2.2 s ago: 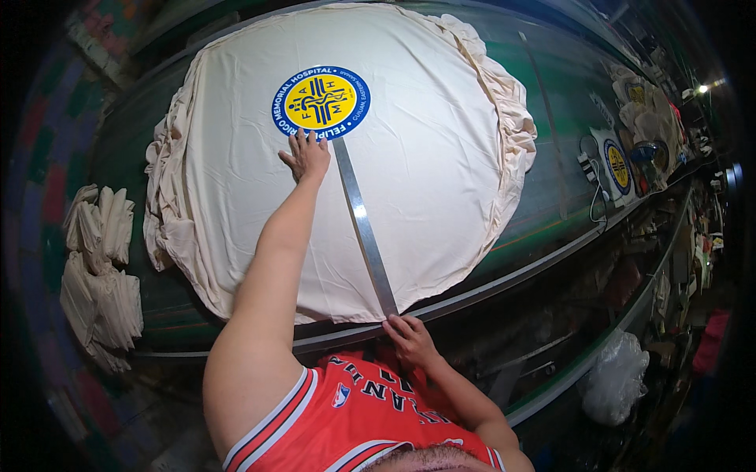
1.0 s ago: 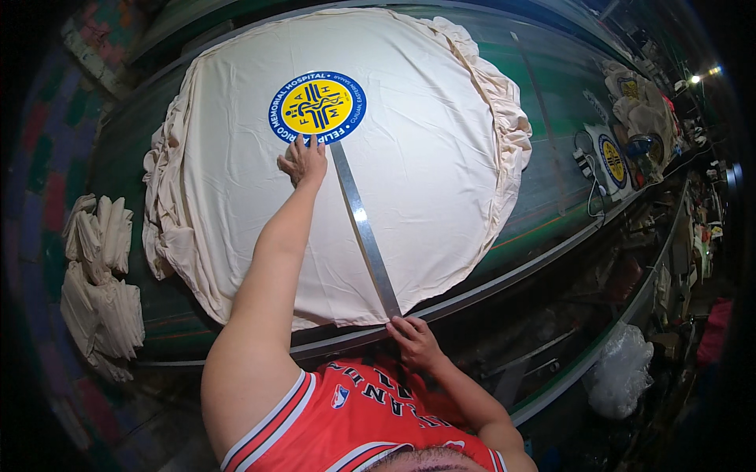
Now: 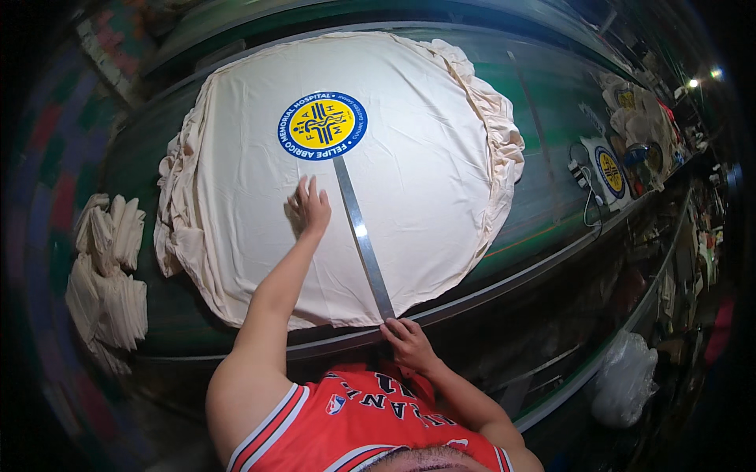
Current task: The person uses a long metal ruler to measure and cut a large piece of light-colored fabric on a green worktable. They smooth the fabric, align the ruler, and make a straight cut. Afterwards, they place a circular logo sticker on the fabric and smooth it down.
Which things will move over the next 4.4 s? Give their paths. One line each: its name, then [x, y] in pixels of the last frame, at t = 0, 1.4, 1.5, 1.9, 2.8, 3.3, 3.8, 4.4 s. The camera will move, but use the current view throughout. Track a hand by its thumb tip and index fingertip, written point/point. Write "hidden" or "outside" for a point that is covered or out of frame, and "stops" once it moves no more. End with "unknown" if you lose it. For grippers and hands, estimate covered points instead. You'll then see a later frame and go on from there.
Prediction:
long metal ruler: [363, 238] [372, 273] stops
left hand: [323, 194]/[314, 179] [373, 332]/[365, 321] [374, 333]/[366, 323] [380, 337]/[375, 330] [379, 325]/[372, 322] stops
right hand: [396, 344]/[384, 326] [415, 338]/[413, 330] [410, 341]/[408, 335] [403, 337]/[403, 333] [399, 328]/[394, 328] [392, 332]/[390, 332] [393, 333]/[392, 334] [386, 331]/[385, 330]

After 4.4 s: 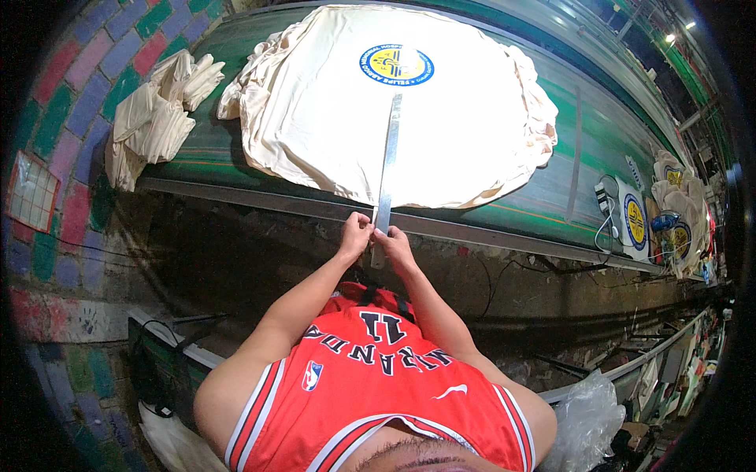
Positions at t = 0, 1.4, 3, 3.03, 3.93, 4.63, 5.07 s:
long metal ruler: [387, 175] [433, 104] [443, 124] stops
left hand: [373, 225]/[368, 221] [344, 18]/[321, 39] [348, 29]/[347, 33] [345, 29]/[344, 33] [355, 48]/[355, 36] [363, 60]/[366, 49] [364, 79]/[366, 66]
right hand: [377, 229]/[376, 233] [413, 177]/[412, 186] [430, 35]/[430, 38] [432, 36]/[433, 39] [426, 45]/[425, 43] [408, 46]/[412, 39] [393, 37]/[398, 20]

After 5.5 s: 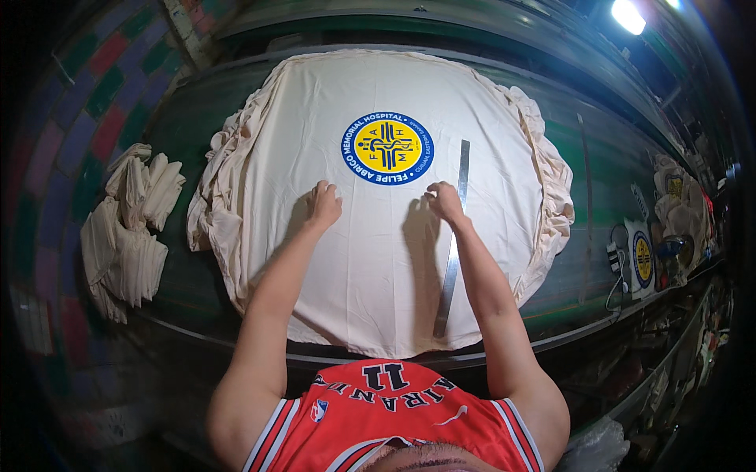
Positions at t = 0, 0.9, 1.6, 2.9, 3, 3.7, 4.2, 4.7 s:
left hand: [341, 201]/[335, 188] [355, 190]/[344, 175] [355, 190]/[346, 176] [312, 257]/[311, 244] [294, 248]/[300, 234] unknown
right hand: [428, 196]/[429, 191] [422, 196]/[431, 184] [422, 197]/[432, 185] [400, 255]/[415, 239] [402, 247]/[413, 230] [398, 230]/[409, 214] stops

